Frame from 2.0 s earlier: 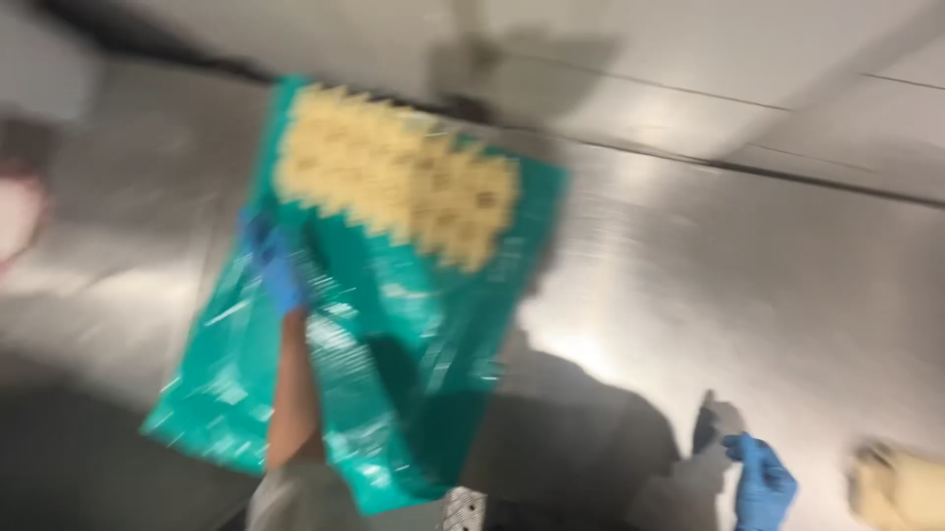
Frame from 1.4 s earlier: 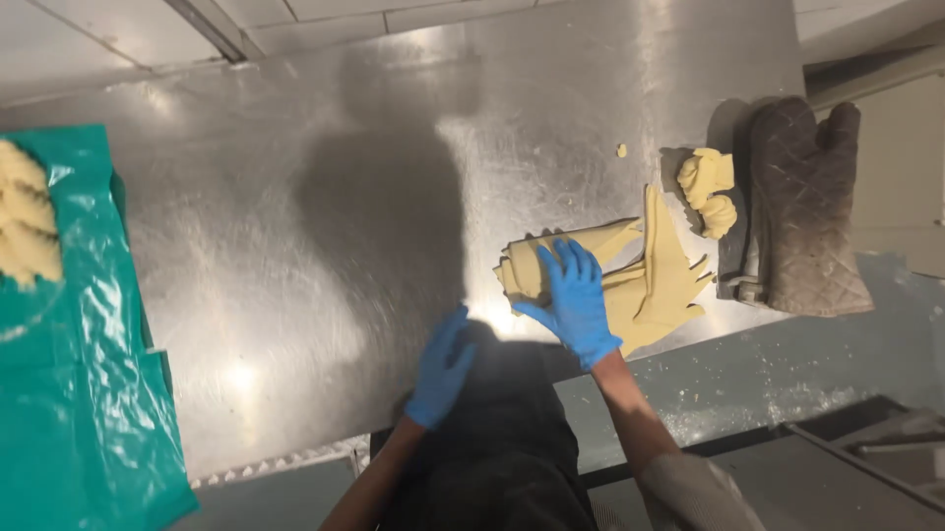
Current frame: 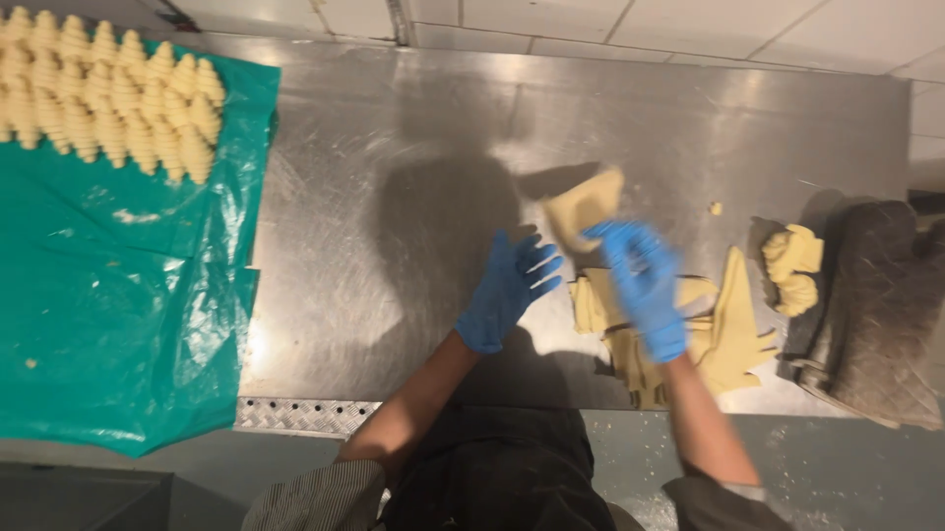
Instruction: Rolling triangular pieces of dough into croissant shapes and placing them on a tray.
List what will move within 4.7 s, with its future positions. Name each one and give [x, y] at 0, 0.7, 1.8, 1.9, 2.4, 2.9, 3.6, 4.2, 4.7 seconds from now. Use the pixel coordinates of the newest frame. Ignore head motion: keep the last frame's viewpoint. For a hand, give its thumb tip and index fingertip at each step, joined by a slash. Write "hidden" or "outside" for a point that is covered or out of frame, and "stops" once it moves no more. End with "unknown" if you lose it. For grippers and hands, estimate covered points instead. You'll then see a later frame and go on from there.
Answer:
triangular croissant dough piece: [585, 209] [472, 268] [473, 259] [473, 256] [479, 212] [475, 195] [470, 185] [480, 212] [478, 221]
left hand: [506, 237]/[542, 237] [450, 299]/[466, 291] [503, 358]/[485, 299] [503, 359]/[485, 300] [505, 356]/[486, 298] [504, 356]/[488, 301] [505, 354]/[486, 299] [487, 346]/[455, 291] [472, 346]/[446, 293]
right hand: [606, 238]/[596, 235] [473, 254]/[465, 252] [476, 229]/[469, 229] [477, 215]/[471, 215] [490, 128]/[482, 134] [482, 78]/[473, 92] [474, 31]/[466, 48] [524, 188]/[527, 155] [498, 339]/[509, 297]

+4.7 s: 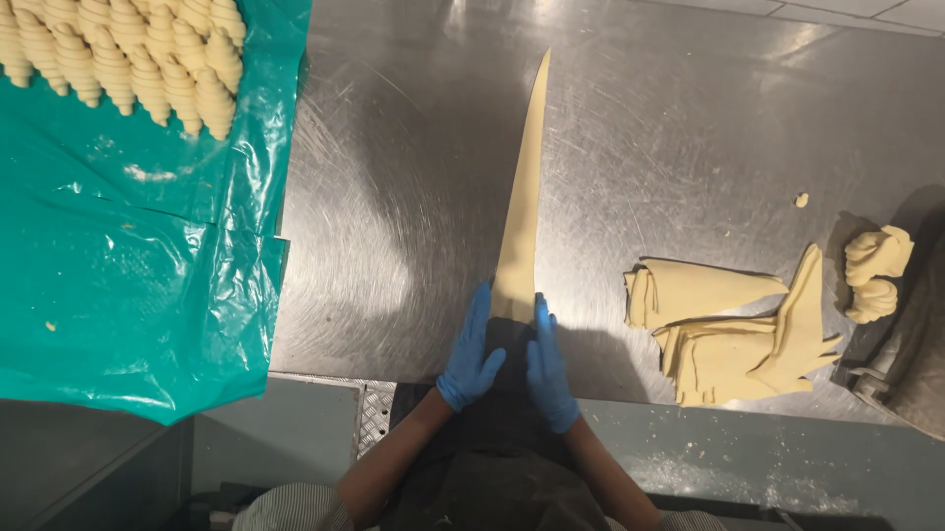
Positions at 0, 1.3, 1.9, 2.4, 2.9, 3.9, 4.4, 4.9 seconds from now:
left hand: [504, 353]/[481, 294] [517, 366]/[488, 311] [518, 402]/[502, 336] [525, 390]/[506, 320] [526, 382]/[507, 312] [513, 307]/[513, 267] [504, 291]/[512, 267] [522, 282]/[536, 246]
right hand: [531, 345]/[547, 304] [515, 350]/[539, 310] [506, 380]/[517, 339] [502, 359]/[516, 319] [509, 355]/[521, 317] [516, 297]/[516, 277] [516, 288]/[513, 271] [529, 290]/[545, 252]

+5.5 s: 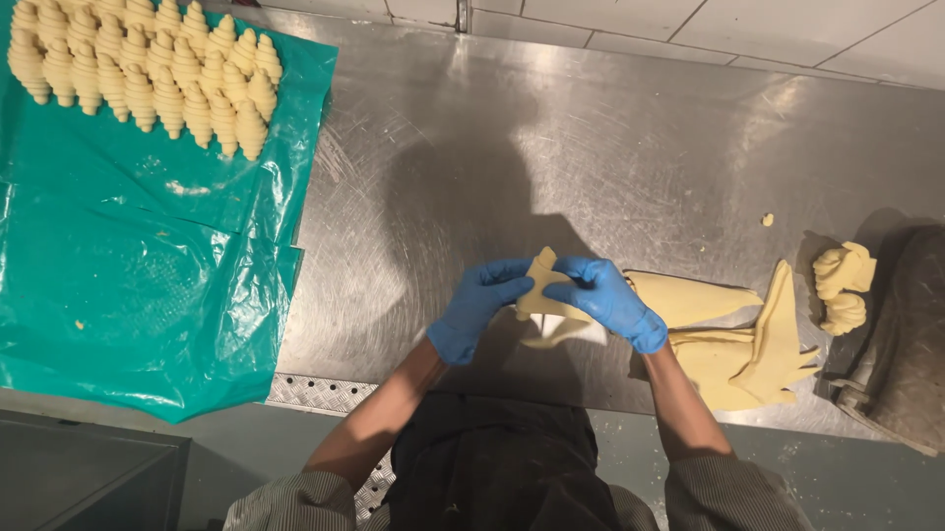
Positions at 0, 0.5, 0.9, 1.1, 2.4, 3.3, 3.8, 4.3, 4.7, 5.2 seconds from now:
triangular croissant dough piece: [542, 289] [561, 320] [568, 325] [565, 326] [575, 316] [573, 317] [574, 315] [574, 314] [574, 316] [582, 317]
left hand: [524, 284]/[532, 268] [543, 319]/[552, 299] [554, 332]/[564, 305] [555, 330]/[564, 304] [564, 325]/[575, 302] [566, 329]/[578, 301] [560, 324]/[574, 300] [569, 324]/[585, 297] stops
right hand: [552, 294]/[546, 271] [577, 336]/[599, 339] [589, 337]/[603, 325] [590, 334]/[617, 329] [595, 329]/[602, 320] [594, 331]/[594, 316] [604, 327]/[603, 321] [601, 325]/[598, 315] [612, 322]/[609, 309] [607, 320]/[606, 305]

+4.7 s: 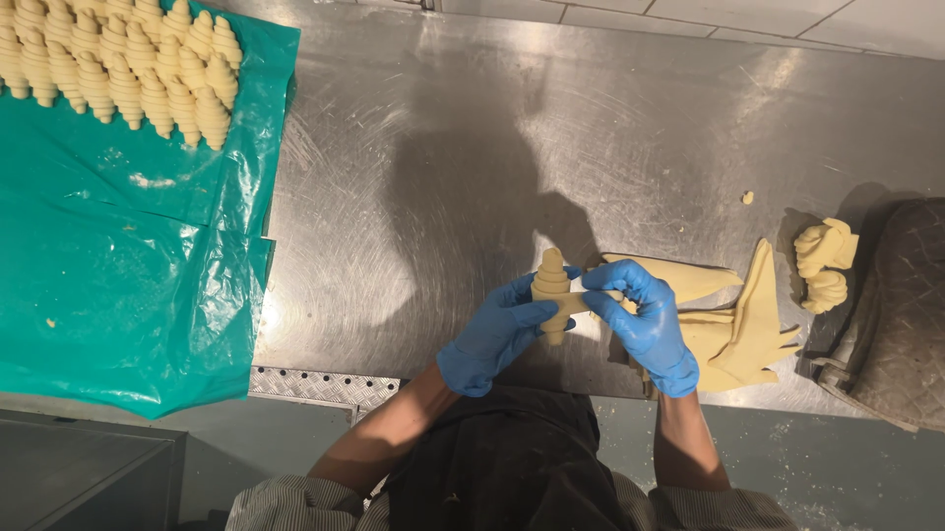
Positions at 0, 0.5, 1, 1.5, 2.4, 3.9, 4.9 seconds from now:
triangular croissant dough piece: [552, 294] [560, 294] [558, 291] [556, 285] [552, 283] [217, 139] [251, 167]
triangular croissant dough piece: [681, 279] [681, 279] [681, 279] [681, 279] [681, 279] [681, 279] [698, 310]
left hand: [549, 304]/[566, 276] [553, 305]/[564, 280] [550, 297]/[567, 271] [550, 298]/[566, 265] [546, 290]/[561, 264] [235, 180]/[198, 144] [465, 300]/[449, 272]
right hand: [590, 298]/[586, 285] [585, 296]/[583, 281] [588, 292]/[588, 278] [581, 288]/[579, 270] [580, 289]/[581, 262] [447, 251]/[444, 231] [614, 279]/[651, 265]

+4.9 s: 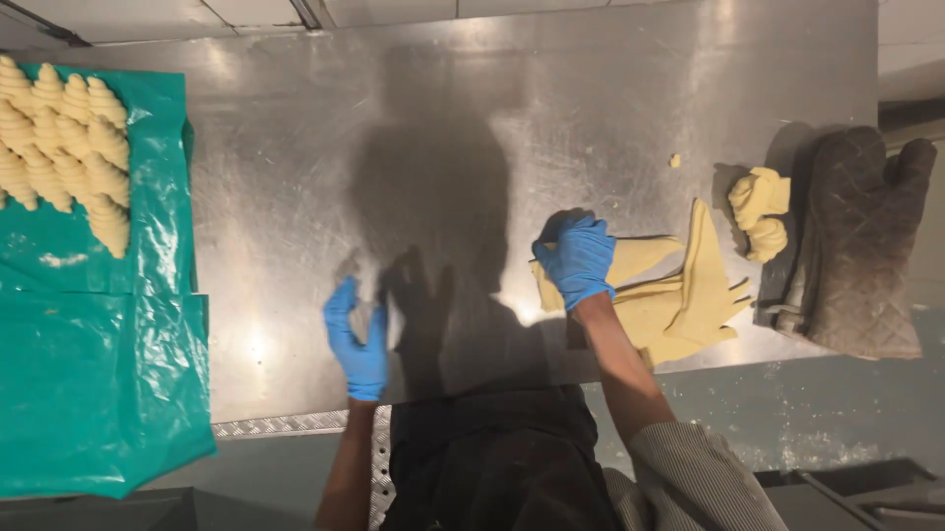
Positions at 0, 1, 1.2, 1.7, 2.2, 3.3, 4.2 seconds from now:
triangular croissant dough piece: [620, 258] [675, 242] [639, 256] [678, 218] [464, 259] [447, 269] [442, 262]
left hand: [379, 306]/[352, 282] [655, 266]/[641, 240] [620, 246]/[624, 250] [575, 290]/[575, 269] [464, 276]/[473, 264] [438, 317]/[447, 308] [489, 351]/[459, 293]
right hand: [536, 247]/[568, 224] [707, 225]/[700, 233] [669, 243]/[661, 250] [738, 190]/[727, 192] [522, 258]/[493, 267] [443, 248]/[439, 239] [436, 254]/[435, 251]

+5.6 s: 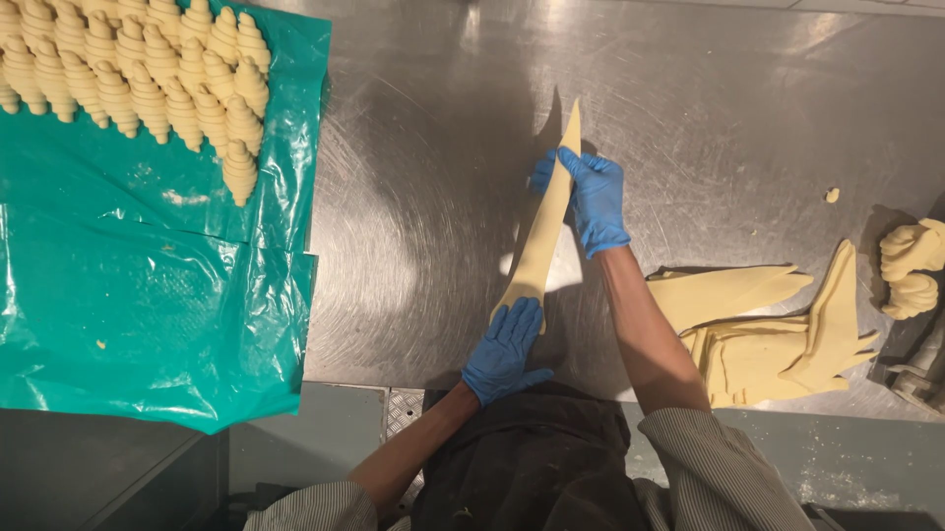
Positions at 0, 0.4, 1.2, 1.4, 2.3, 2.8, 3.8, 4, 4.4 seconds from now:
triangular croissant dough piece: [540, 240] [542, 227] [540, 202] [540, 205] [547, 253] stops
left hand: [550, 373]/[534, 310] [549, 373]/[534, 308] [551, 370]/[534, 304] [551, 371]/[535, 305] [527, 375]/[497, 306] [544, 379]/[511, 312] [534, 420]/[518, 350] [537, 417]/[522, 344] [541, 415]/[525, 340]
right hand: [562, 152]/[552, 158] [568, 99]/[561, 109] [566, 21]/[558, 37] [568, 15]/[559, 30] [572, 326]/[584, 290] [555, 361]/[579, 329] [521, 393]/[537, 353] [518, 386]/[532, 347] [517, 380]/[530, 341]

